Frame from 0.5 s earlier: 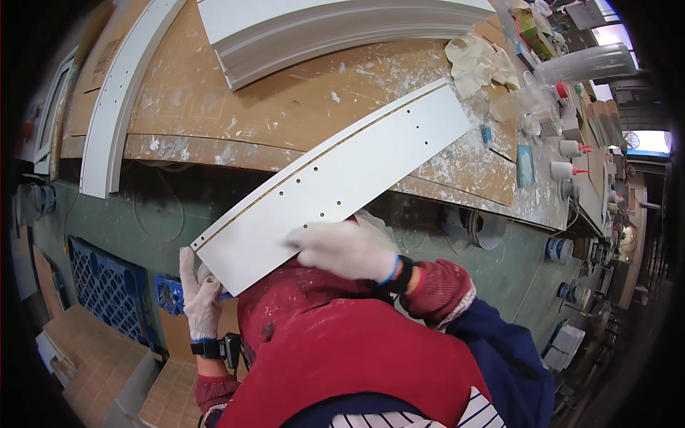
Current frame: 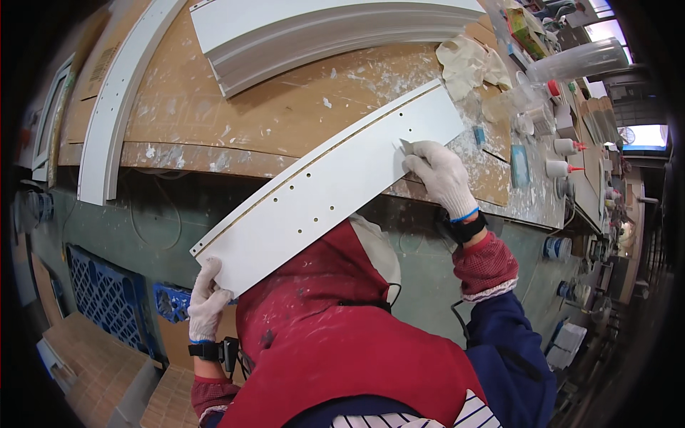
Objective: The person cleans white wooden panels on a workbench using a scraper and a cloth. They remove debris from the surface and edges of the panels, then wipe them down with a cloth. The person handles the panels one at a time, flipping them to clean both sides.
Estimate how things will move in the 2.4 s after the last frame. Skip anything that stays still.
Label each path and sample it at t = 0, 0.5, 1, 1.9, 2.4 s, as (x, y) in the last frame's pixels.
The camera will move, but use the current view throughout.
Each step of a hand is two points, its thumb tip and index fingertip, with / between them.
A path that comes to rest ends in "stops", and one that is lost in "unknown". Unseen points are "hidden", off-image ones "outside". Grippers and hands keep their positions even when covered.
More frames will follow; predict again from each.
white wooden panel with groove and drilled holes: (326, 187) (322, 183) (326, 181) (328, 185) (301, 161)
small metal scraper blade: (407, 148) (470, 100) (402, 150) (484, 151) (465, 157)
left hand: (225, 293)/(216, 261) (235, 300)/(215, 264) (214, 270)/(215, 252) (217, 272)/(219, 254) (176, 262)/(171, 244)
right hand: (412, 159)/(415, 157) (468, 107)/(472, 113) (404, 166)/(408, 161) (491, 131)/(488, 133) (479, 142)/(475, 144)

